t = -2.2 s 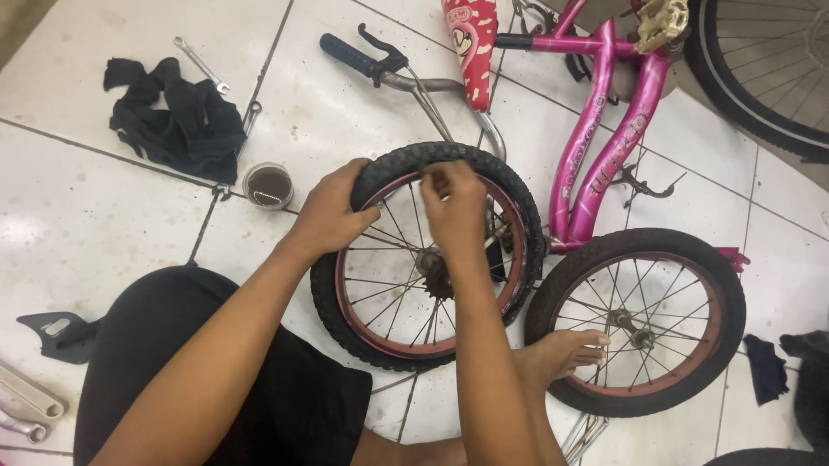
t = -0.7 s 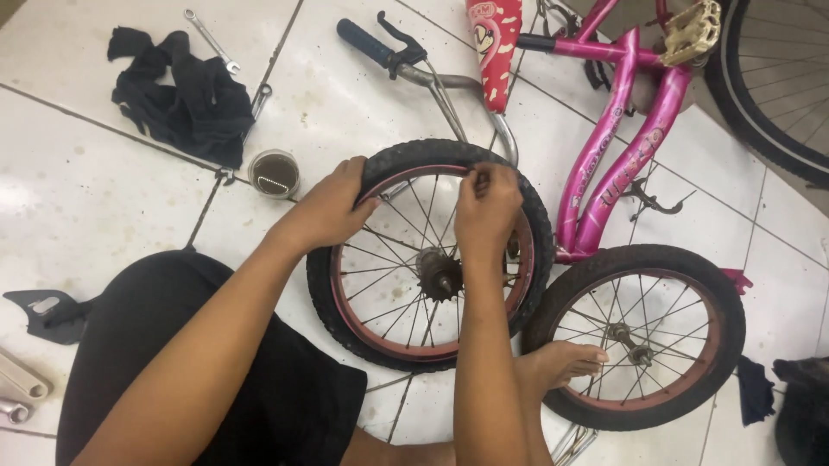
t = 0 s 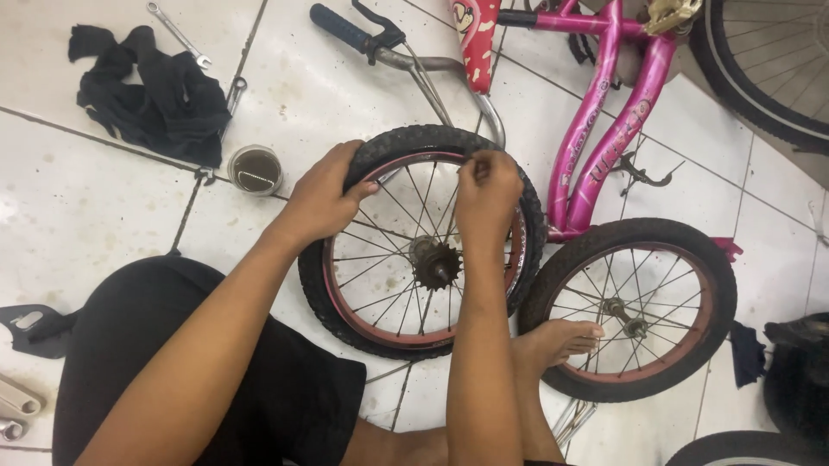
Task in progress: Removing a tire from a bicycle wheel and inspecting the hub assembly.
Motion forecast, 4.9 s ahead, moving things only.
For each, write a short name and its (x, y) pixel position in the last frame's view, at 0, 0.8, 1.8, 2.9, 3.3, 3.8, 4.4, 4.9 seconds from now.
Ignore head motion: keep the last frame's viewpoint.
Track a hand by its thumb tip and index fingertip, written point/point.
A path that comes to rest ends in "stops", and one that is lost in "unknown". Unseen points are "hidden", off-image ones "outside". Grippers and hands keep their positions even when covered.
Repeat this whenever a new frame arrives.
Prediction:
small dark scrubbing pad: (481, 168) (440, 163) (464, 161) (418, 167) (458, 163) (475, 175) (463, 190) (463, 168)
left hand: (375, 183)/(362, 147) (378, 180)/(370, 144) (378, 179)/(372, 145) (376, 180)/(376, 146) (378, 180)/(373, 145) (367, 221)/(363, 146) (358, 203)/(374, 140) (354, 226)/(354, 173)
right hand: (474, 166)/(471, 159) (432, 161)/(428, 155) (452, 160)/(450, 155) (416, 160)/(413, 157) (453, 160)/(452, 156) (469, 171)/(468, 164) (458, 188)/(460, 183) (461, 164)/(460, 157)

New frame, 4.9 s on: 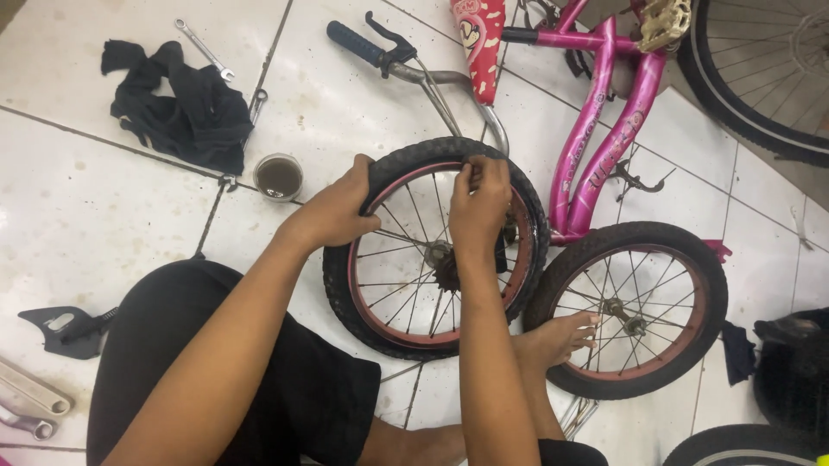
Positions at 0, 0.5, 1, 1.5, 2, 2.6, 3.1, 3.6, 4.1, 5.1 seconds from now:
small dark scrubbing pad: (474, 173) (450, 170) (422, 175) (426, 173) (451, 172) (481, 172) (436, 175) (461, 178) (463, 175) (470, 175)
left hand: (372, 228)/(372, 179) (381, 210)/(385, 161) (383, 203)/(392, 152) (389, 201)/(399, 149) (389, 209)/(376, 147) (408, 192)/(395, 153) (412, 192)/(391, 165) (410, 197)/(391, 164) (406, 203)/(399, 161) (394, 202)/(397, 160)
right hand: (472, 170)/(471, 163) (445, 169)/(443, 164) (415, 172)/(413, 167) (423, 169)/(418, 165) (445, 170)/(444, 165) (483, 171)/(480, 166) (432, 171)/(430, 167) (453, 173)/(452, 170) (457, 173)/(456, 168) (468, 172)/(466, 166)

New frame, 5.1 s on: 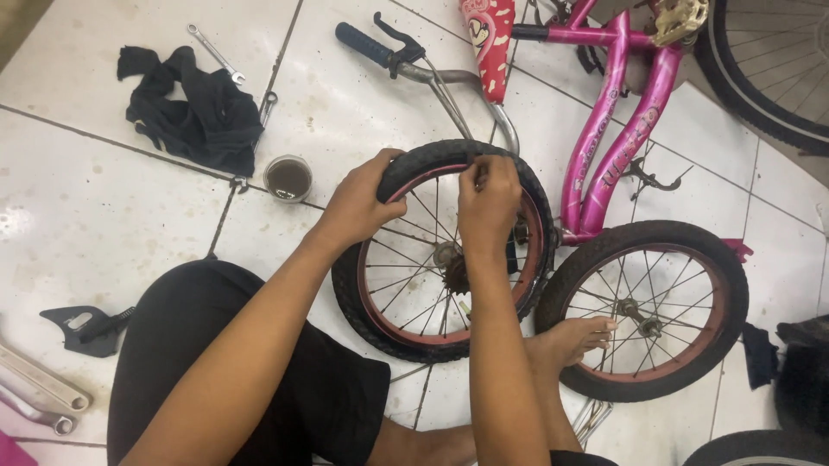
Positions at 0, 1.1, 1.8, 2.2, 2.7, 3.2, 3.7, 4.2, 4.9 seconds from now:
small dark scrubbing pad: (479, 175) (468, 177) (430, 184) (439, 182) (478, 174) (479, 173) (433, 183) (474, 170) (436, 187)
left hand: (403, 203)/(406, 161) (403, 200)/(405, 159) (395, 207)/(404, 160) (383, 238)/(352, 169) (391, 201)/(366, 169) (408, 208)/(386, 196) (406, 201)/(390, 194) (415, 203)/(393, 190) (399, 213)/(386, 178)
right hand: (478, 172)/(475, 166) (458, 171)/(457, 167) (420, 182)/(419, 177) (435, 180)/(433, 174) (472, 169)/(473, 164) (477, 170)/(474, 164) (421, 177)/(418, 172) (462, 167)/(461, 162) (435, 178)/(431, 175)

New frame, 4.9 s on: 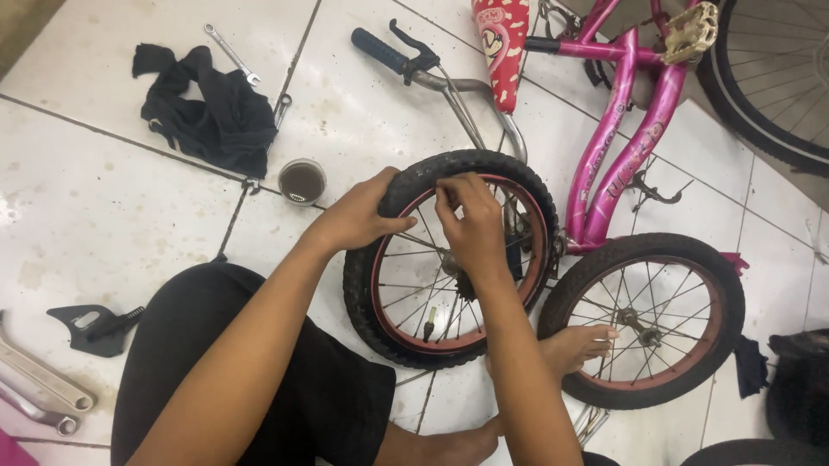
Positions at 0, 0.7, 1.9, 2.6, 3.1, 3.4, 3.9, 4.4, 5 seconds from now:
small dark scrubbing pad: (451, 195) (458, 191) (432, 206) (494, 180) (483, 178) (466, 185) (482, 177) (422, 199) (473, 182)
left hand: (414, 221)/(401, 185) (407, 225)/(403, 193) (411, 227)/(402, 195) (386, 237)/(382, 178) (387, 229)/(379, 189) (398, 218)/(376, 171) (400, 217)/(399, 167) (396, 229)/(384, 186) (388, 223)/(376, 193)
right hand: (449, 186)/(446, 183) (445, 187)/(442, 183) (419, 197)/(417, 194) (488, 175)/(487, 171) (477, 174)/(474, 170) (463, 182)/(460, 176) (481, 172)/(479, 168) (410, 197)/(408, 194) (466, 176)/(465, 171)

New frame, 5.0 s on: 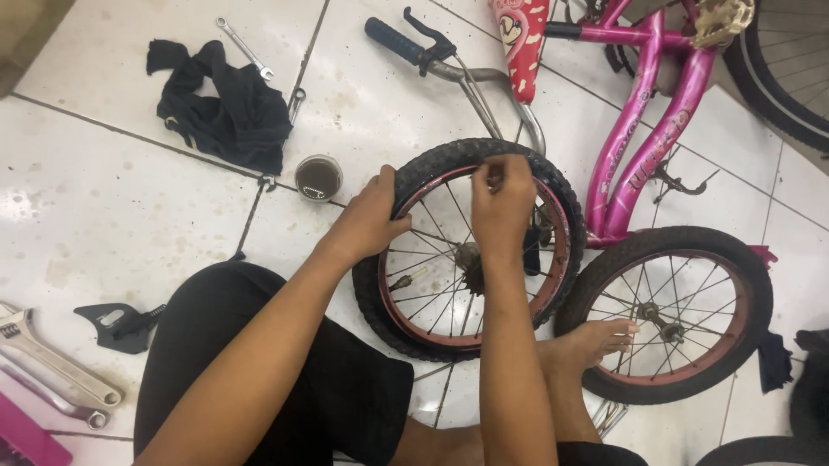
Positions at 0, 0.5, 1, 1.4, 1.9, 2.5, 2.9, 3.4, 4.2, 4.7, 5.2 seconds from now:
small dark scrubbing pad: (494, 176) (545, 181) (533, 170) (464, 172) (482, 173) (527, 179) (469, 180) (503, 174) (553, 195) (509, 175) (519, 174)
left hand: (407, 220)/(394, 189) (403, 222)/(387, 191) (406, 222)/(390, 188) (409, 223)/(393, 189) (401, 225)/(388, 190) (409, 230)/(391, 194) (410, 232)/(395, 196) (413, 232)/(398, 197) (412, 235)/(391, 201) (411, 236)/(391, 201) (399, 230)/(381, 201)
right hand: (487, 170)/(485, 166) (535, 177)/(534, 173) (526, 169)/(526, 162) (462, 168)/(457, 164) (478, 170)/(475, 167) (515, 176)/(516, 169) (460, 179)/(457, 174) (495, 173)/(493, 169) (543, 191)/(544, 186) (503, 171)/(503, 166) (516, 172)/(515, 167)

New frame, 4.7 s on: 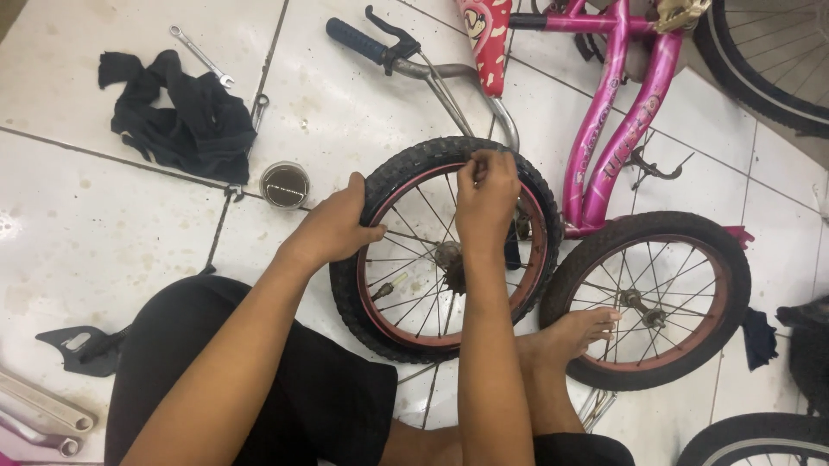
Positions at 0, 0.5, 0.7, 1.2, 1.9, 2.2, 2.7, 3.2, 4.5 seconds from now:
small dark scrubbing pad: (479, 170) (491, 168) (544, 201) (446, 167) (458, 169) (443, 169) (505, 176) (555, 231) (550, 240)
right hand: (473, 166)/(473, 161) (487, 166)/(486, 161) (533, 197)/(535, 191) (441, 164)/(438, 159) (451, 166)/(449, 160) (438, 165)/(436, 161) (499, 175)/(498, 168) (547, 228)/(549, 224) (549, 239)/(547, 234)

